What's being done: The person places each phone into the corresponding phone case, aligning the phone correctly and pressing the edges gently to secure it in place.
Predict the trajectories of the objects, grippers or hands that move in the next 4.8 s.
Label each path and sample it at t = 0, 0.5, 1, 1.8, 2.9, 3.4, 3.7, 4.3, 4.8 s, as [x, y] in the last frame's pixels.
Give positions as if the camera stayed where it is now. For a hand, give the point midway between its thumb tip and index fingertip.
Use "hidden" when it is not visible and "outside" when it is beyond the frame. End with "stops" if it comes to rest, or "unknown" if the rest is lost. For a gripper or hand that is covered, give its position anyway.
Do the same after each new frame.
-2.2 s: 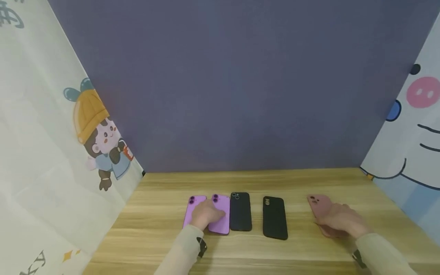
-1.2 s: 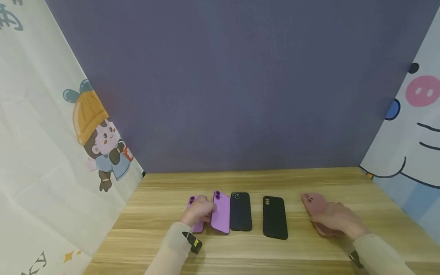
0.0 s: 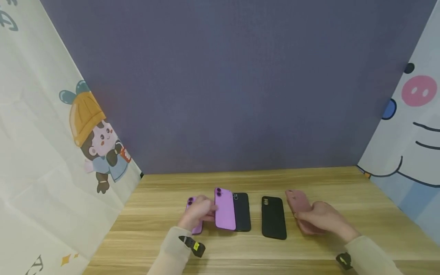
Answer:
purple phone: [225, 209] [230, 209] [234, 207] [239, 207] [246, 207] stops
pink phone case: [303, 212] [294, 210] [286, 207] [272, 204] [263, 205] [261, 206] [260, 206] [260, 207] [256, 207]
left hand: [219, 210] [224, 211] [228, 211] [233, 208] [240, 209] [243, 210] stops
right hand: [306, 217] [298, 215] [288, 212] [273, 207] [264, 208] [263, 209] [261, 209] [260, 210] [256, 211]

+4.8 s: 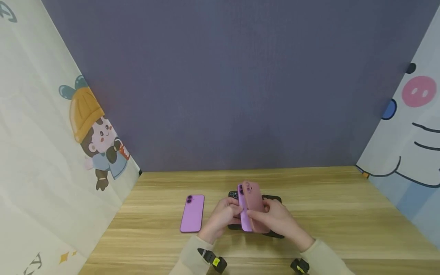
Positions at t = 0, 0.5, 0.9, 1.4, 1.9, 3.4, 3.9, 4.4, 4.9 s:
pink phone case: [256, 206] [256, 206] [256, 206] [252, 211] [253, 209] [250, 222] [251, 225] [249, 225] [253, 211]
left hand: [245, 210] [247, 209] [248, 208] [243, 214] [246, 208] [249, 216] [250, 219] [248, 216] [240, 207]
right hand: [256, 210] [255, 210] [255, 210] [259, 212] [262, 210] [272, 209] [273, 217] [273, 221] [276, 213]

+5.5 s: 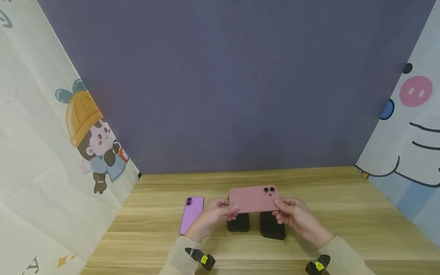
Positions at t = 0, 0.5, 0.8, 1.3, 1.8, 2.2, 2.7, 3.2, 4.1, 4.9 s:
pink phone case: [254, 199] [252, 201] [254, 203] [258, 207] [258, 209] [258, 209] [258, 213] [256, 216] [250, 210] [251, 218]
left hand: [240, 210] [238, 210] [238, 211] [241, 214] [241, 216] [241, 215] [240, 208] [238, 209] [232, 205] [247, 219]
right hand: [276, 205] [276, 209] [278, 205] [278, 199] [278, 200] [279, 202] [278, 204] [273, 204] [272, 213] [273, 213]

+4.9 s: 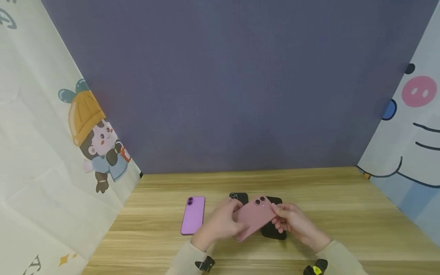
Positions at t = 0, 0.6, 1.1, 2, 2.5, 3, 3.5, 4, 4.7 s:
pink phone case: [252, 218] [252, 221] [248, 219] [231, 207] [225, 208] [220, 209] [218, 210] stops
left hand: [248, 219] [252, 229] [247, 224] [234, 213] [229, 212] [224, 211] [222, 214] [223, 216] [221, 218]
right hand: [274, 213] [271, 214] [269, 210] [269, 211] [272, 215] [272, 221] [275, 223] stops

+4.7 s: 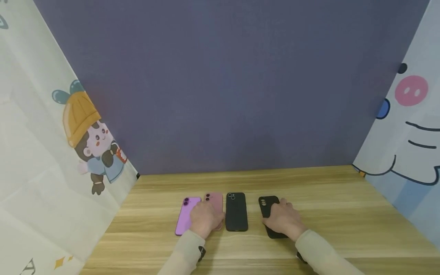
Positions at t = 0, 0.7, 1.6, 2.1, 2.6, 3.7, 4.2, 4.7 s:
purple phone: [188, 216] [188, 216] [189, 216] [189, 216] [188, 216] [191, 215] [195, 210] [206, 208]
left hand: [218, 218] [207, 216] [194, 221] [193, 219] [189, 218] [185, 216] [191, 212] [202, 211]
right hand: [272, 222] [271, 221] [271, 223] [271, 223] [271, 223] [274, 222] [275, 215] [269, 211]

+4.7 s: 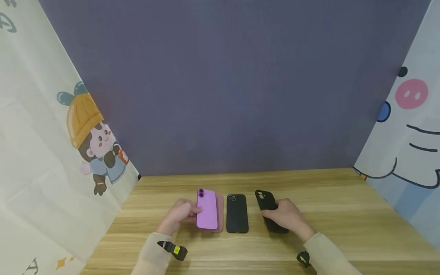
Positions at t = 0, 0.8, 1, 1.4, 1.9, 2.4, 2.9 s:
purple phone: [207, 209] [221, 208] [224, 208] [229, 208] [235, 210] [237, 212] [239, 213]
black phone case: [271, 212] [262, 207] [259, 206] [255, 207] [251, 208] stops
left hand: [203, 213] [216, 212] [219, 212] [223, 212] [230, 214] [235, 215] [238, 215]
right hand: [270, 213] [262, 206] [259, 206] [255, 206] [250, 207] stops

